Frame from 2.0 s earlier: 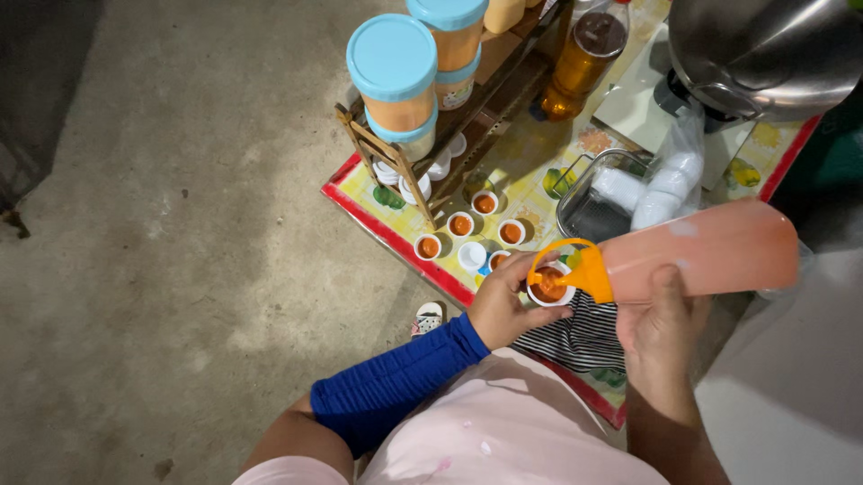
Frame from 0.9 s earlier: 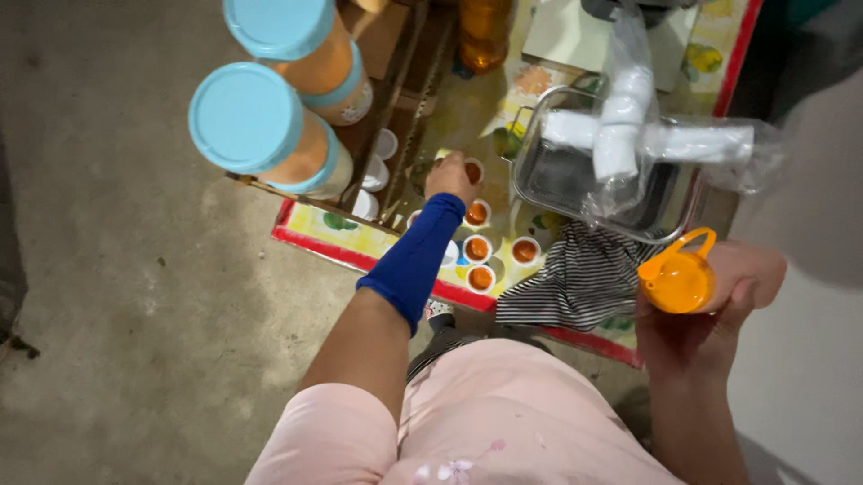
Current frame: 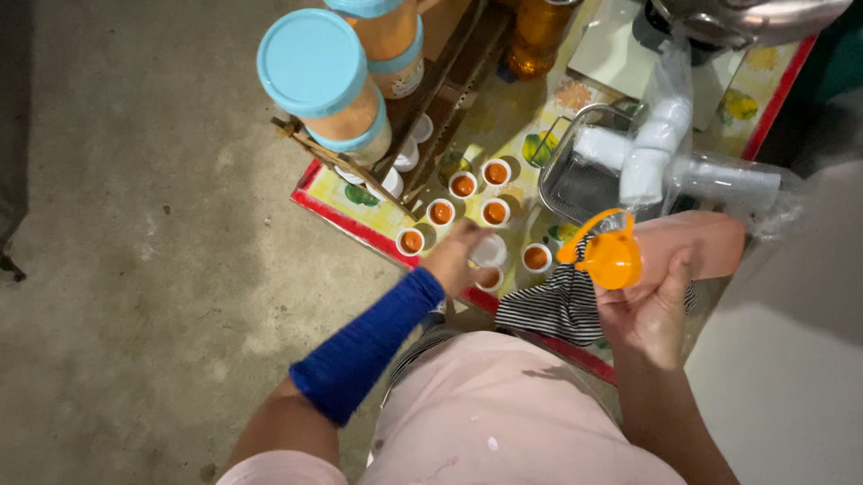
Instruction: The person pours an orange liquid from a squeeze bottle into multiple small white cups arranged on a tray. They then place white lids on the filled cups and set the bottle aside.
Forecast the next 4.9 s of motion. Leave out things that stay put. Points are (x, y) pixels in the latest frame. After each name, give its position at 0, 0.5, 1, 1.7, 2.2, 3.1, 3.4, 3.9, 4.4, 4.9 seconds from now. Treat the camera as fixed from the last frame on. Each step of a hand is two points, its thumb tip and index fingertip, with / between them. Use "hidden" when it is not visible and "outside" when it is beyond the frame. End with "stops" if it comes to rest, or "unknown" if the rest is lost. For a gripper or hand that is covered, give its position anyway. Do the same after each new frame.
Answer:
orange squeeze bottle: (663, 251) (718, 259) (719, 277) (717, 284) (714, 284) (667, 259) (629, 244) (639, 258) (647, 274) (653, 276)
small white cup: (488, 251) (546, 293) (542, 307) (535, 316) (528, 318) (511, 314) (456, 295) (364, 221) stops
left hand: (490, 276)/(492, 231) (565, 311)/(562, 250) (567, 318)/(556, 256) (563, 324)/(550, 260) (556, 325)/(543, 262) (543, 323)/(530, 259) (482, 304)/(463, 255) (380, 229)/(348, 204) (461, 258)/(468, 226) (455, 270)/(458, 243)
right hand: (693, 250)/(650, 229) (683, 285)/(714, 238) (674, 302)/(720, 252) (664, 309)/(715, 263) (661, 311)/(717, 260) (657, 287)/(669, 232) (655, 256)/(620, 218) (672, 266)/(627, 235) (683, 285)/(638, 245) (690, 288)/(644, 250)

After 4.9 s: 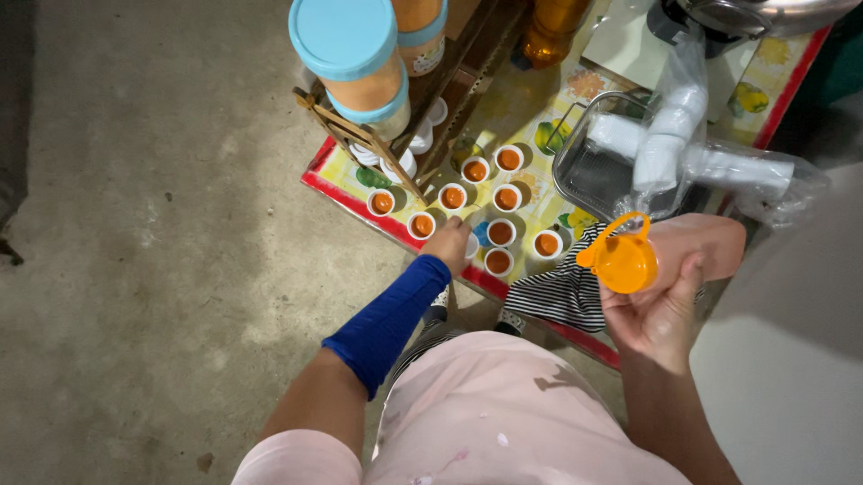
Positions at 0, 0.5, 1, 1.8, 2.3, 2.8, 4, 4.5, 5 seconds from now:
orange squeeze bottle: (667, 253) (665, 247) (681, 235) (722, 245) (722, 244) (720, 240) (611, 206) (643, 233) (652, 234)
small white cup: (469, 245) (471, 240) (507, 244) (553, 262) (552, 263) (546, 262) (385, 230) (334, 186) (334, 186)
left hand: (465, 257)/(469, 231) (460, 244)/(474, 227) (513, 264)/(510, 223) (573, 289)/(541, 232) (569, 292)/(549, 235) (567, 288)/(544, 228) (405, 245)/(384, 213) (363, 204)/(344, 189) (463, 258)/(466, 220)
right hand: (705, 261)/(657, 229) (702, 253)/(647, 224) (689, 246)/(665, 217) (666, 275)/(713, 225) (661, 274)/(697, 232) (657, 268)/(700, 224) (628, 213)/(603, 183) (668, 243)/(627, 235) (662, 244)/(644, 210)

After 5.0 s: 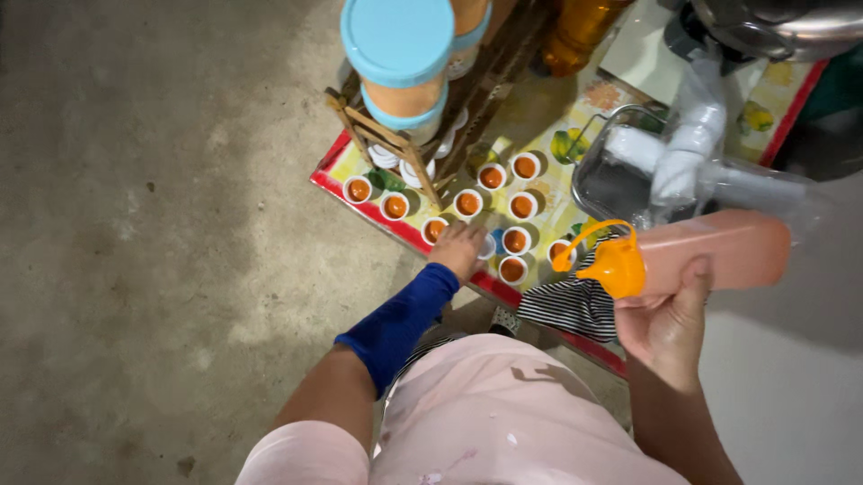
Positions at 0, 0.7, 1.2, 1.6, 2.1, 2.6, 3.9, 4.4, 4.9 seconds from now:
orange squeeze bottle: (692, 256) (736, 259) (749, 262) (753, 265) (736, 258) (667, 240) (647, 251) (637, 257) (629, 204)
small white cup: (484, 245) (577, 273) (583, 277) (575, 274) (567, 275) (550, 276) (482, 245) stops
left hand: (480, 264)/(485, 227) (587, 303)/(579, 242) (596, 306)/(582, 249) (590, 304)/(574, 249) (583, 304)/(567, 247) (563, 302)/(549, 245) (586, 253)/(613, 223) (576, 253)/(606, 236) (627, 243)/(626, 165)
right hand: (706, 267)/(681, 232) (688, 291)/(727, 243) (690, 290)/(720, 254) (690, 294)/(725, 252) (683, 287)/(731, 238) (671, 254)/(658, 223) (663, 256)/(632, 230) (647, 264)/(610, 240) (644, 231)/(579, 229)

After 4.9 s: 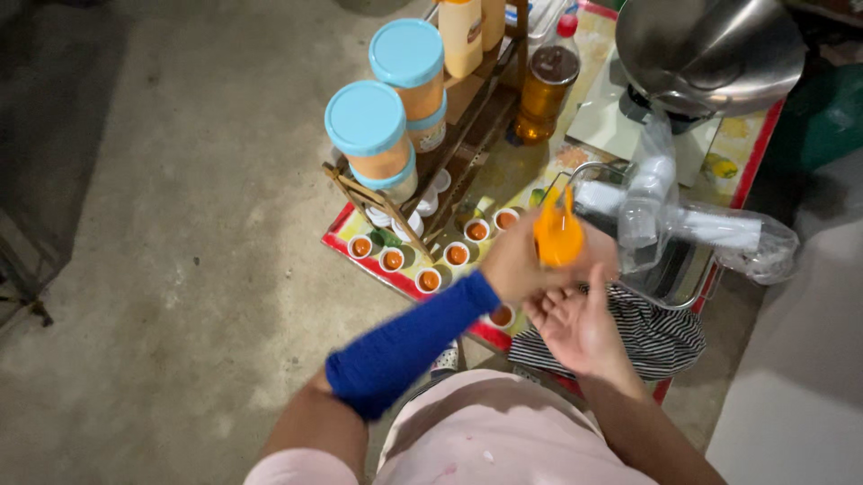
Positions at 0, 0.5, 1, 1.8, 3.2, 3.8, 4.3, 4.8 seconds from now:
orange squeeze bottle: (573, 242) (473, 58) (451, 79) stops
small white cup: hidden (545, 297) (545, 297) (545, 297) (545, 297) (545, 297) (546, 299) (578, 316)
small white lid: hidden hidden hidden hidden (657, 285) (578, 336) (596, 334) (599, 321)
left hand: (572, 275)/(562, 210) (502, 54)/outside (469, 31)/outside (595, 334)/(587, 315) (579, 326)/(584, 319) (548, 335)/(542, 322) (539, 307)/(543, 279) (580, 345)/(583, 300)
right hand: (598, 268)/(545, 270) (700, 372)/(684, 353) (719, 367)/(712, 356) (653, 254)/(657, 240) (661, 300)/(670, 292) (572, 356)/(581, 337) (577, 349)/(601, 318) (584, 346)/(596, 302)

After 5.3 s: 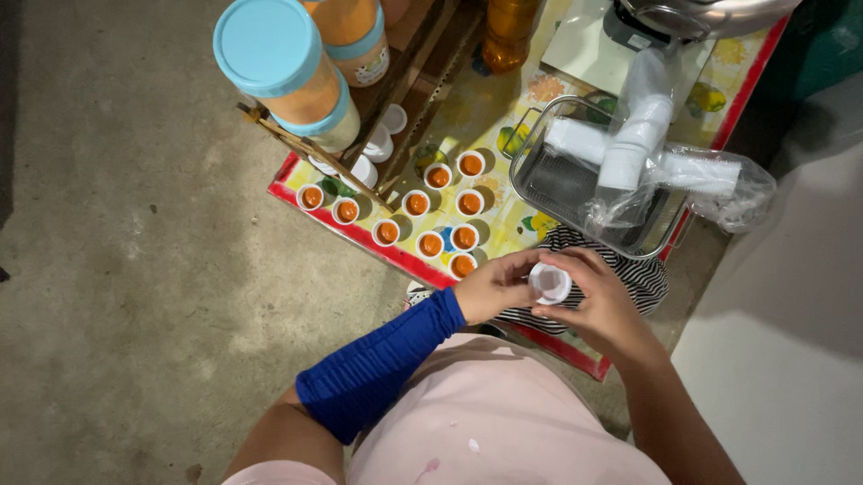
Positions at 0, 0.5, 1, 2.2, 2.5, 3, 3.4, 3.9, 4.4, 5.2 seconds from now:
small white cup: (547, 284) (559, 287) (538, 291) (420, 108) hidden hidden hidden hidden hidden hidden
small white lid: (550, 283) (560, 284) (539, 288) (424, 109) hidden hidden hidden hidden hidden hidden
small white lid: hidden hidden hidden hidden hidden hidden hidden hidden (635, 214) (602, 279)
left hand: (536, 294)/(551, 253) (548, 295)/(554, 268) (529, 276)/(535, 270) (369, 262)/(363, 240) (356, 271)/(352, 252) (382, 263)/(385, 250) (481, 272)/(486, 264) (494, 294)/(495, 284) (514, 301)/(515, 290) (478, 250)/(458, 229)
right hand: (532, 315)/(540, 255) (578, 258)/(564, 274) (544, 265)/(542, 274) (413, 103)/(419, 101) (399, 98)/(399, 95) (449, 159)/(456, 158) (642, 228)/(649, 217) (630, 198)/(637, 196) (638, 234)/(648, 234) (596, 294)/(605, 293)

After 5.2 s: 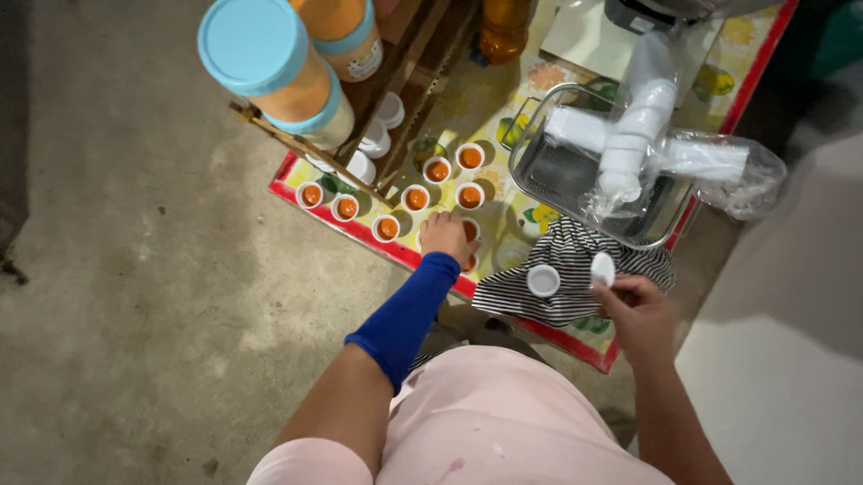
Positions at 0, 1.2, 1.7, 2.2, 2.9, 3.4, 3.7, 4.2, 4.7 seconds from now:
small white cup: (467, 232) (527, 255) (531, 257) (516, 252) (453, 201) hidden hidden hidden hidden
small white lid: (603, 271) (529, 251) (531, 253) (516, 248) (454, 198) hidden hidden hidden hidden
left hand: (478, 244)/(458, 224) (515, 244)/(528, 232) (517, 250)/(527, 244) (513, 261)/(516, 249) (419, 226)/(428, 222) (357, 259)/(366, 253) (363, 256)/(372, 251) (427, 255)/(432, 224) (443, 258)/(438, 222)
right hand: (597, 287)/(607, 285) (513, 283)/(527, 227) (544, 231)/(534, 243) (527, 224)/(519, 239) (459, 195)/(461, 190) (397, 89)/(396, 91) (393, 86)/(397, 83) (563, 188)/(562, 178) (630, 207)/(647, 197)

